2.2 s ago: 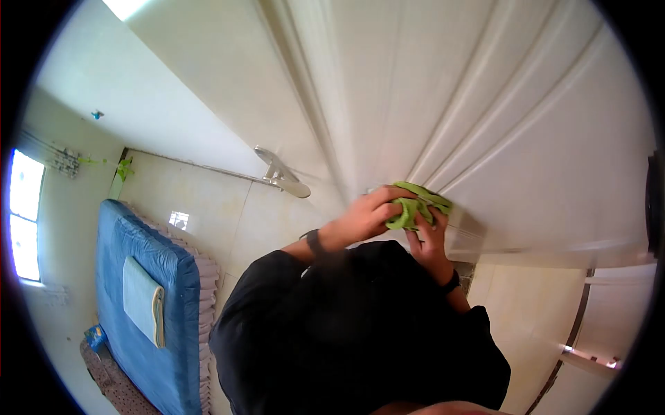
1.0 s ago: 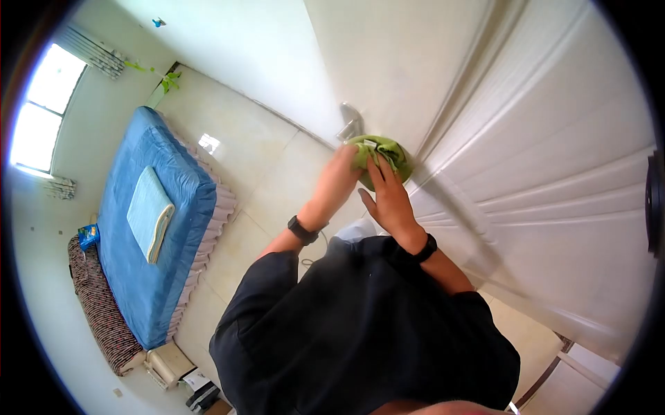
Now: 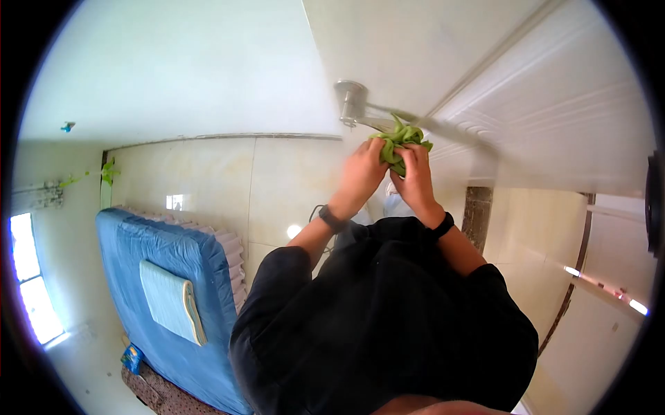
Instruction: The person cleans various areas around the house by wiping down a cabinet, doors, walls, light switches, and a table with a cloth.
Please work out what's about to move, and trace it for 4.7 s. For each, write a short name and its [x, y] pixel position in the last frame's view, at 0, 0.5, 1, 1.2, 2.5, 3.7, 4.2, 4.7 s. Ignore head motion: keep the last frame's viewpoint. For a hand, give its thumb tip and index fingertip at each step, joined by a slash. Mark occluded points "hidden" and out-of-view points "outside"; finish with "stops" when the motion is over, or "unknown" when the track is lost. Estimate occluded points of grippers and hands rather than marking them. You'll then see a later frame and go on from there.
green cleaning cloth: [402, 142] [477, 122] [470, 131] [525, 147] [532, 159] [513, 159] [523, 151] [578, 182]
left hand: [387, 160]/[382, 146] [458, 147]/[466, 130] [459, 141]/[465, 127] [515, 157]/[527, 147] [523, 169]/[532, 163] [506, 167]/[507, 156] [517, 158]/[520, 149] [574, 185]/[578, 183]
right hand: [396, 167]/[397, 150] [456, 147]/[483, 133] [463, 152]/[476, 132] [509, 158]/[533, 148] [514, 164]/[534, 162] [507, 169]/[515, 155] [516, 162]/[527, 148] [569, 187]/[581, 181]

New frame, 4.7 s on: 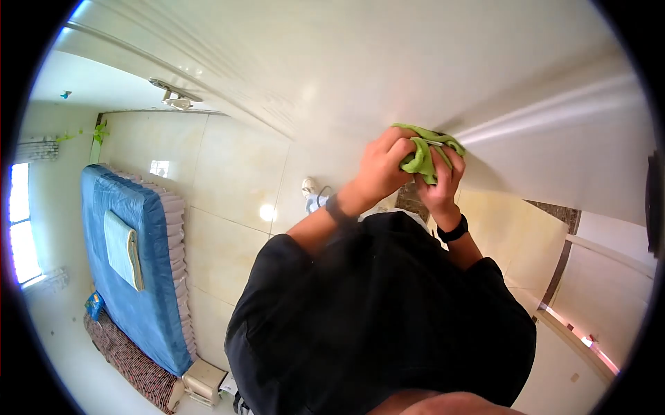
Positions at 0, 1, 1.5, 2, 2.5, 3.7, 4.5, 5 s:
green cleaning cloth: [427, 150] [522, 198] [477, 183] [504, 170] [504, 195] [585, 207] [576, 208] [574, 216]
left hand: [416, 154]/[413, 146] [511, 204]/[521, 199] [468, 188]/[473, 183] [496, 174]/[501, 166] [490, 205]/[500, 200] [571, 214]/[584, 214] [567, 207]/[577, 206] [568, 221]/[580, 219]
right hand: [417, 161]/[431, 147] [503, 199]/[526, 201] [461, 187]/[477, 183] [487, 182]/[515, 176] [493, 200]/[513, 194] [582, 211]/[599, 207] [575, 212]/[591, 203] [569, 213]/[580, 208]

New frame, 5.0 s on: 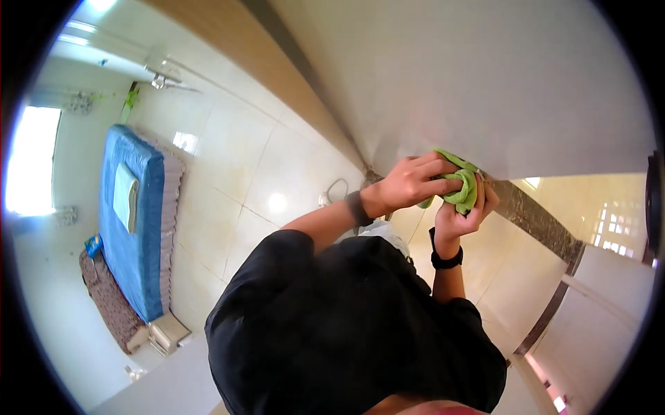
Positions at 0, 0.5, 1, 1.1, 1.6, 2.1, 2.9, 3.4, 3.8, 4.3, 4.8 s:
green cleaning cloth: [457, 183] [343, 222] [229, 355] [222, 386] outside outside outside outside outside outside outside
left hand: [439, 188]/[459, 184] [336, 217]/[337, 201] [232, 362]/[219, 359] [230, 392]/[217, 393] outside outside outside outside outside outside outside
right hand: [459, 183]/[477, 175] [344, 233]/[351, 201] [248, 350]/[221, 353] [238, 379]/[217, 387] outside outside outside outside [242, 410]/[225, 409] outside outside

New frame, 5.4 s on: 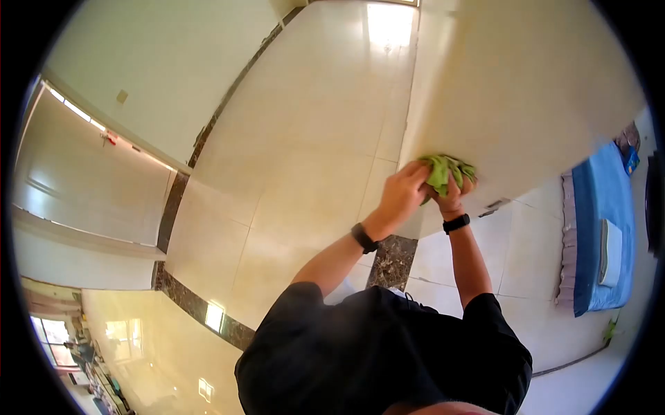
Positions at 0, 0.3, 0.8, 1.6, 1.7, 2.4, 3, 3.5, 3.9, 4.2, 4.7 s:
green cleaning cloth: [446, 172] [373, 184] [230, 153] [120, 155] [116, 152] [101, 123] [106, 118] [105, 113] [108, 125] stops
left hand: [428, 182]/[430, 170] [358, 190]/[360, 180] [225, 156]/[223, 150] [120, 158]/[118, 158] [117, 155]/[114, 154] [102, 126]/[100, 124] [107, 122]/[105, 120] [104, 118]/[102, 115] [108, 130]/[108, 126] stops
right hand: [422, 181]/[443, 171] [369, 196]/[379, 179] [237, 160]/[236, 142] [124, 158]/[118, 152] [118, 154]/[113, 148] [104, 125]/[100, 120] [106, 123]/[105, 116] [105, 119]/[104, 110] [107, 124]/[107, 121] [104, 127]/[102, 123] [104, 129]/[101, 125]

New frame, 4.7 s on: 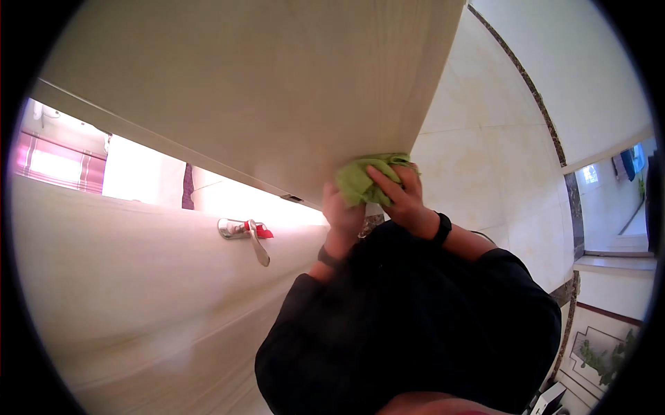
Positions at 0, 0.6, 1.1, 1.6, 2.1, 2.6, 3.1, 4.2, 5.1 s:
green cleaning cloth: [370, 178] [347, 159] [330, 186] [309, 191] [275, 205] [257, 190] [318, 207] [403, 202] outside
left hand: [362, 184]/[353, 181] [343, 170]/[326, 159] [327, 190]/[309, 181] [307, 196]/[292, 185] [279, 210]/[266, 199] [258, 196]/[243, 182] [312, 207]/[305, 202] [406, 211]/[393, 208] outside
right hand: [373, 189]/[367, 171] [349, 176]/[348, 151] [339, 197]/[324, 180] [323, 203]/[304, 189] [296, 218]/[272, 202] [281, 207]/[252, 197] [332, 216]/[316, 196] [410, 211]/[401, 190] outside

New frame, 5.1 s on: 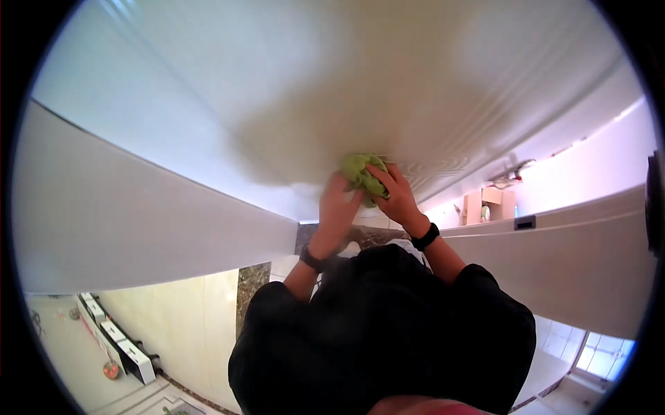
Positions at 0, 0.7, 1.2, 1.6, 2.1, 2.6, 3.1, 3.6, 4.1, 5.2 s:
green cleaning cloth: [365, 174] [436, 161] [461, 152] [526, 149] [485, 162] [411, 168] [254, 228] [185, 272] [161, 287] [183, 285]
left hand: [361, 189]/[355, 173] [426, 173]/[425, 151] [451, 162]/[453, 142] [515, 159]/[525, 144] [478, 170]/[483, 154] [407, 183]/[402, 164] [258, 246]/[245, 239] [192, 286]/[187, 281] [166, 305]/[155, 300] [184, 296]/[178, 299]
right hand: [372, 191]/[369, 166] [429, 174]/[441, 151] [458, 167]/[469, 141] [513, 159]/[529, 146] [476, 175]/[487, 158] [409, 187]/[413, 162] [259, 243]/[252, 219] [193, 284]/[185, 267] [167, 289]/[164, 278] [186, 287]/[188, 278]

